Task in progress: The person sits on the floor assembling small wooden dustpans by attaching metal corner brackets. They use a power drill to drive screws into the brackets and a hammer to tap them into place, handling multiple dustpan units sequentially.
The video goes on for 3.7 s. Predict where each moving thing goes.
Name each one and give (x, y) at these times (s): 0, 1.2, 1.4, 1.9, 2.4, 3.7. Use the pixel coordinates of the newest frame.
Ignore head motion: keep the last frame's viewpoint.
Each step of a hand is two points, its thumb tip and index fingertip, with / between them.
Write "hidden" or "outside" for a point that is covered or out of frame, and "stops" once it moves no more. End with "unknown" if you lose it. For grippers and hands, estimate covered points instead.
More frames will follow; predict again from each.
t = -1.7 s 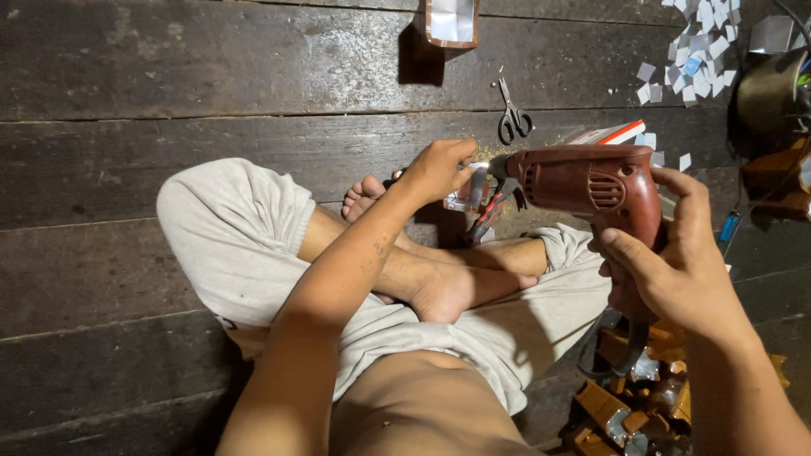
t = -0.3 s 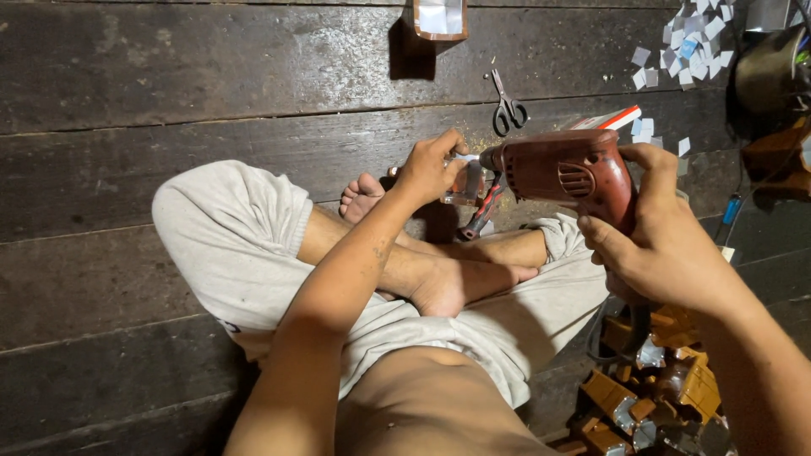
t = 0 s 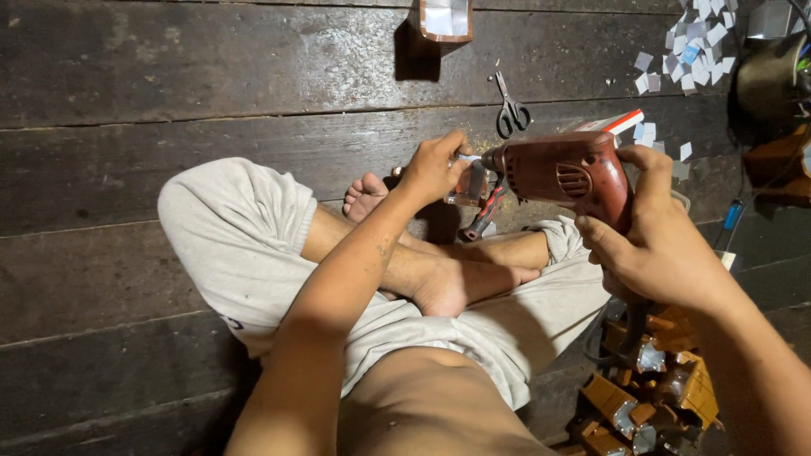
red electric drill: (570, 175) (572, 172) (572, 172) (570, 172) (569, 171) (674, 347)
right hand: (589, 225)/(622, 160) (588, 220)/(626, 162) (588, 223)/(624, 162) (587, 219)/(625, 163) (585, 221)/(623, 165) (675, 390)/(671, 361)

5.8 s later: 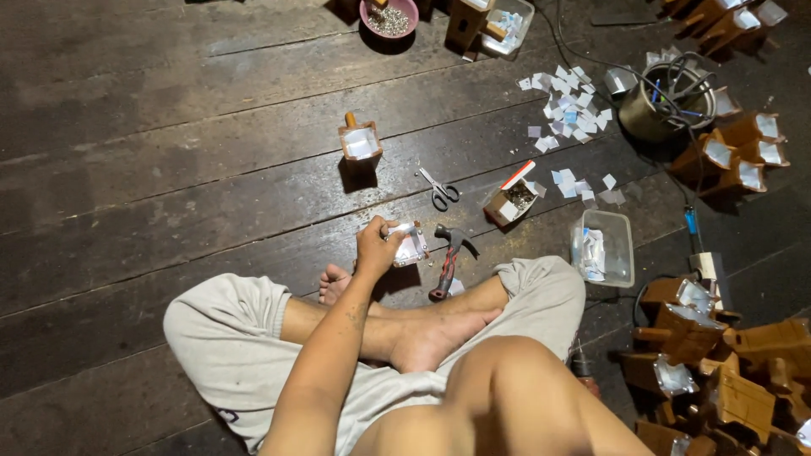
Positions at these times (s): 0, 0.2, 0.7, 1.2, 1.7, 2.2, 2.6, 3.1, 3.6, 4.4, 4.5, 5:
red and black claw hammer: (449, 262) (449, 262) (449, 262) (449, 262) (449, 262) (449, 262) (449, 262) (449, 262) (449, 262) (471, 225) (463, 225) (436, 242)
left hand: (402, 236)/(386, 237) (403, 238)/(387, 237) (407, 234)/(390, 233) (410, 234)/(392, 234) (408, 235)/(403, 227) (408, 236)/(391, 235) stops

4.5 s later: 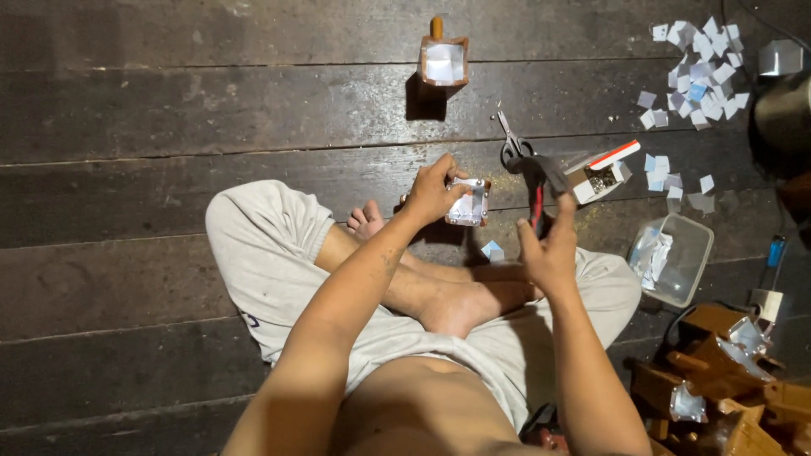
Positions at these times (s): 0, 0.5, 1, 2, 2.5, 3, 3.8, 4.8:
red and black claw hammer: (540, 200) (498, 208) (494, 206) (541, 224) (538, 237) stops
right hand: (524, 223)/(554, 188) (491, 228)/(503, 192) (493, 231)/(502, 197) (536, 233)/(536, 217) (584, 187)/(594, 172) (592, 188)/(597, 190) (544, 172)/(546, 165) (456, 181)/(458, 180)

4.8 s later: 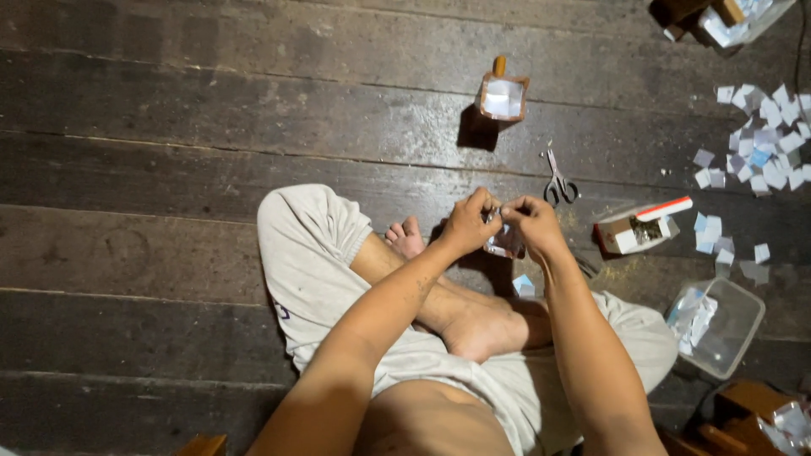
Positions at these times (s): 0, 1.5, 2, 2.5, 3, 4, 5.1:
red and black claw hammer: (577, 269) (530, 233) (537, 234) (537, 236) (580, 250) (557, 253) (552, 261)
left hand: (498, 218)/(486, 211) (497, 217)/(488, 211) (498, 218)/(488, 212) (499, 219)/(490, 212) (505, 211)/(509, 194) (495, 226)/(501, 203) (491, 243)/(497, 209)
right hand: (501, 211)/(502, 210) (519, 257)/(532, 236) (523, 256)/(537, 232) (522, 259)/(537, 235) (570, 250)/(586, 236) (548, 259)/(564, 245) (509, 238)/(511, 229)

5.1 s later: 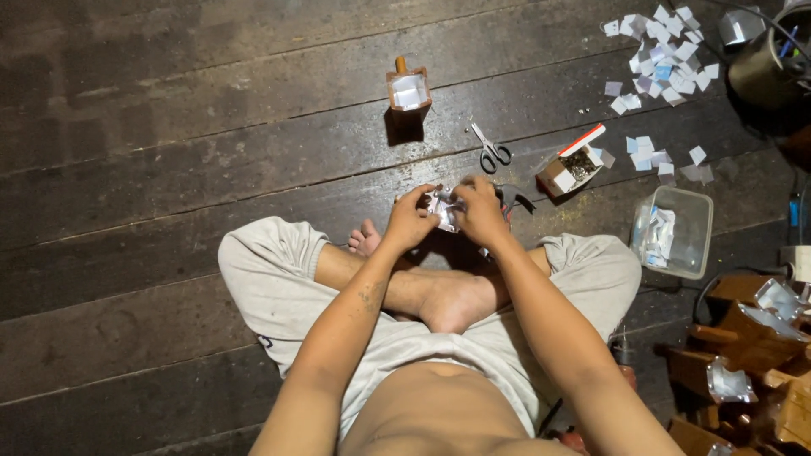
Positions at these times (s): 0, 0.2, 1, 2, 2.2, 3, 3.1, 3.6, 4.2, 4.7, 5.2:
wooden dustpan with metal corner brackets: (442, 210) (443, 211) (441, 211) (450, 210) (452, 212) (429, 135) (418, 113) (387, 94) (354, 59) (358, 5) outside
left hand: (440, 219)/(437, 187) (443, 226)/(435, 191) (443, 228)/(433, 203) (443, 227)/(432, 201) (452, 244)/(444, 186) (456, 175)/(473, 158) (401, 154)/(461, 137) (403, 131)/(422, 124) (338, 103)/(356, 123) (333, 115)/(377, 68) (320, 78)/(325, 85)
right hand: (456, 210)/(454, 201) (453, 222)/(447, 206) (450, 215)/(450, 209) (461, 213)/(466, 205) (461, 220)/(462, 206) (472, 161)/(449, 165) (465, 146)/(444, 151) (427, 114)/(412, 123) (397, 70)/(351, 52) (384, 56)/(349, 30) (393, 58)/(352, 47)

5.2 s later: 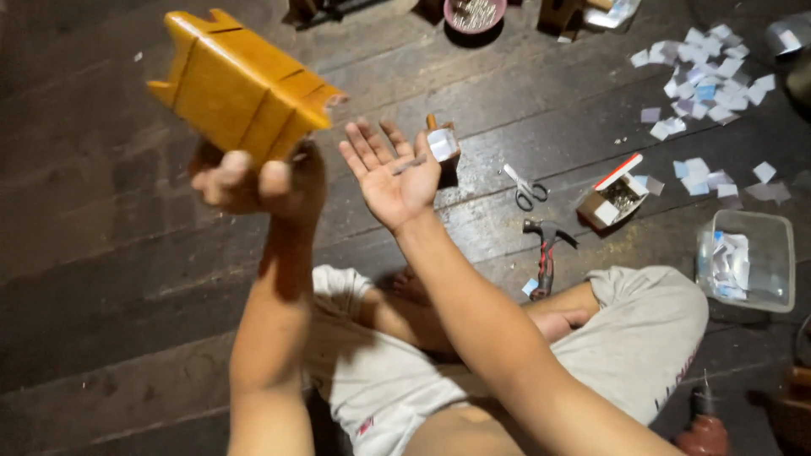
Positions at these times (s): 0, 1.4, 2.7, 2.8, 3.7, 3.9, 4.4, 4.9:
wooden dustpan with metal corner brackets: (243, 89) (415, 212) (436, 251) (438, 251) (440, 238) (443, 237) (430, 237) (430, 237)
small blue-handled tool: hidden hidden hidden hidden (467, 164) (458, 140) (457, 132) (491, 181)
left hand: (357, 157)/(360, 163) (420, 242)/(403, 195) (443, 277)/(431, 228) (444, 276)/(432, 228) (442, 235)/(444, 235) (449, 232)/(447, 233) (435, 227)/(438, 216) (467, 189)/(455, 186)
right hand: (421, 129)/(385, 126) (434, 211)/(430, 211) (459, 249)/(463, 245) (458, 247)/(460, 244) (465, 174)/(464, 169) (456, 151)/(452, 144) (449, 140)/(449, 137) (471, 179)/(481, 178)

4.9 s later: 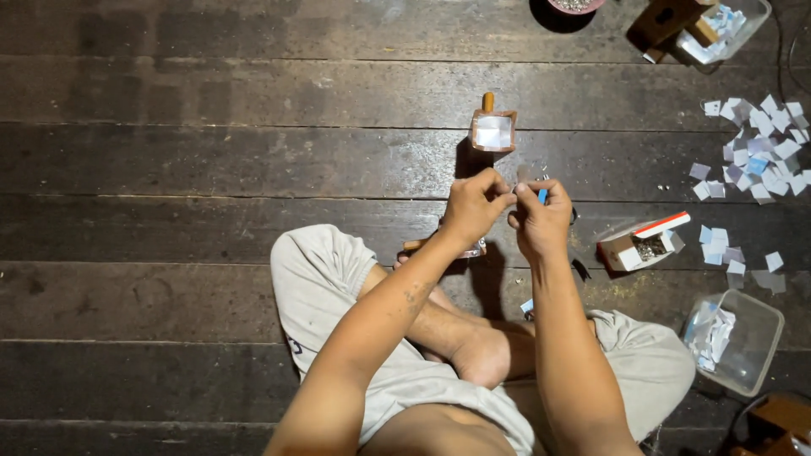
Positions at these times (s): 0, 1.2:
small blue-handled tool: (541, 194) (617, 300)
left hand: (517, 198)/(505, 191) (488, 136)/(483, 109)
right hand: (520, 185)/(530, 187) (593, 283)/(602, 286)

